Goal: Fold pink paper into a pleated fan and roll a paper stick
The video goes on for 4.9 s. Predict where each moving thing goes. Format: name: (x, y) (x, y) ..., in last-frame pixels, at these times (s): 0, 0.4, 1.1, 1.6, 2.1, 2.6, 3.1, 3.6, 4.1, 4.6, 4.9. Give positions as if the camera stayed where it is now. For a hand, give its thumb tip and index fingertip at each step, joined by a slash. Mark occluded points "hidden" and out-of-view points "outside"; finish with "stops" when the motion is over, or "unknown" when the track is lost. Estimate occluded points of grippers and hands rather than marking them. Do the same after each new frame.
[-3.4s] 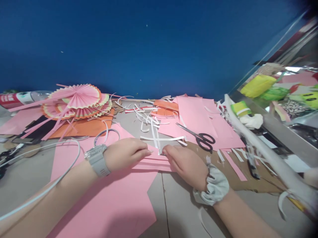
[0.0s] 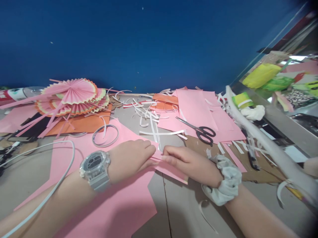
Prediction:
pink accordion-pleated paper: (158, 162) (157, 162) (158, 159) (158, 157) (159, 153) (157, 152) (158, 155) (157, 159) (159, 159) (157, 159) (163, 167)
left hand: (159, 161)/(147, 160) (154, 159)/(143, 163) (157, 158)/(145, 161) (156, 156)/(145, 157) (157, 155)/(145, 155) (158, 154)/(152, 155) (160, 158)/(148, 155) (155, 150)/(147, 157) (156, 159)/(145, 159) (151, 155)/(147, 155) (159, 161)/(161, 149)
right hand: (162, 157)/(171, 164) (157, 167)/(167, 163) (161, 162)/(170, 160) (163, 159)/(172, 158) (165, 155)/(172, 155) (163, 153)/(163, 153) (163, 154)/(170, 159) (165, 151)/(162, 152) (166, 149)/(172, 157) (165, 154)/(168, 161) (164, 155)/(167, 163)

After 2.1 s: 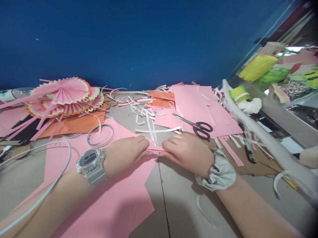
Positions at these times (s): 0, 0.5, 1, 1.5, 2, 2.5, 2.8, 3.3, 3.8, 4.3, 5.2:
pink accordion-pleated paper: (155, 151) (153, 149) (154, 153) (153, 157) (155, 156) (153, 157) (159, 165) (164, 167) (161, 164) (152, 147) (152, 150)
left hand: (153, 153)/(141, 153) (154, 152)/(148, 153) (156, 156)/(144, 154) (151, 148)/(143, 156) (152, 158)/(141, 158) (147, 154)/(143, 154) (155, 159)/(157, 147) (159, 160)/(157, 152) (160, 163)/(151, 162) (153, 149)/(140, 151) (156, 155)/(141, 159)
right hand: (161, 152)/(169, 152) (159, 151)/(159, 151) (159, 152)/(166, 157) (161, 149)/(159, 150) (162, 147)/(168, 154) (160, 151)/(164, 159) (159, 153)/(163, 160) (161, 153)/(166, 159) (163, 157)/(164, 166) (156, 152)/(152, 141) (155, 156)/(160, 153)

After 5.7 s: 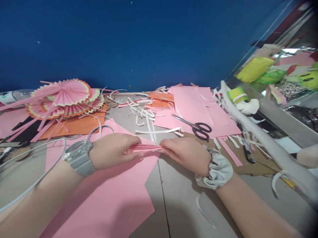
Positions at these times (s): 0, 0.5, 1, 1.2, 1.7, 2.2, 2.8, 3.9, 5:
pink accordion-pleated paper: (153, 149) (151, 152) (153, 153) (154, 149) (155, 148) (153, 140) (150, 145) (154, 152) (146, 142)
left hand: (145, 154)/(132, 154) (155, 156)/(140, 157) (152, 154)/(141, 160) (150, 149)/(151, 151) (155, 147)/(158, 149) (136, 130)/(134, 136) (133, 141)/(128, 146) (153, 152)/(140, 155) (130, 138)/(129, 146)
right hand: (162, 149)/(165, 150) (155, 155)/(156, 149) (158, 155)/(163, 153) (162, 150)/(163, 150) (161, 147)/(159, 148) (163, 142)/(167, 144) (160, 148)/(160, 145) (159, 150)/(157, 153) (168, 136)/(165, 137)

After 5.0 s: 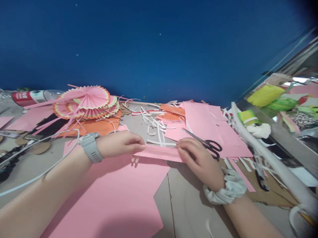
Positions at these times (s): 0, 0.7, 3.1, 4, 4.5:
pink accordion-pleated paper: (160, 153) (169, 160) (170, 148) (166, 157) (165, 157)
left hand: (146, 147)/(143, 155) (172, 159)/(165, 178) unknown
right hand: (181, 150)/(178, 151) (174, 158)/(174, 165) (177, 154)/(175, 154) (173, 158)/(172, 153) (174, 158)/(171, 157)

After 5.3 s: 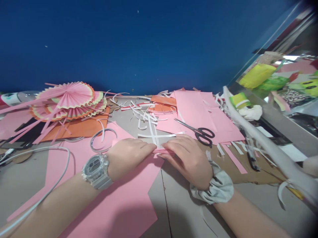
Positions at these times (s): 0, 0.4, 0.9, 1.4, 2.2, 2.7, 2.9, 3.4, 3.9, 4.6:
pink accordion-pleated paper: (158, 152) (159, 152) (159, 153) (158, 153) (157, 145) (157, 143) (157, 148) (157, 144) (155, 147) (155, 151)
left hand: (151, 152)/(151, 151) (152, 154)/(153, 153) (157, 158)/(156, 156) (148, 154)/(154, 154) (145, 147)/(147, 145) (149, 149)/(146, 144) (154, 154)/(151, 149) (150, 151)/(149, 138) (151, 152)/(149, 145) (151, 154)/(149, 149)
right hand: (164, 154)/(164, 148) (165, 153)/(164, 153) (166, 155)/(163, 160) (163, 155)/(160, 155) (170, 144)/(167, 142) (174, 142)/(170, 143) (169, 145)/(164, 144) (174, 143)/(168, 143) (167, 147)/(164, 144) (167, 149)/(167, 150)

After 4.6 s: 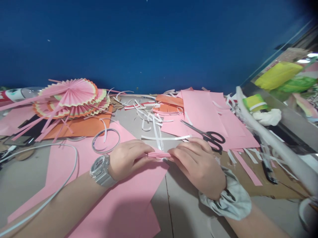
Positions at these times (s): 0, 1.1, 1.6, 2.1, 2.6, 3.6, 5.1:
pink accordion-pleated paper: (160, 155) (160, 157) (161, 158) (162, 162) (163, 159) (158, 151) (162, 153)
left hand: (155, 159)/(153, 153) (153, 158)/(157, 157) (155, 163)/(157, 159) (159, 171)/(160, 164) (156, 168)/(161, 161) (145, 135)/(140, 140) (151, 155)/(150, 154)
right hand: (173, 155)/(172, 155) (175, 155)/(171, 153) (176, 156)/(171, 155) (171, 162)/(162, 161) (174, 158)/(168, 158) (170, 154)/(174, 163) (179, 145)/(183, 155)

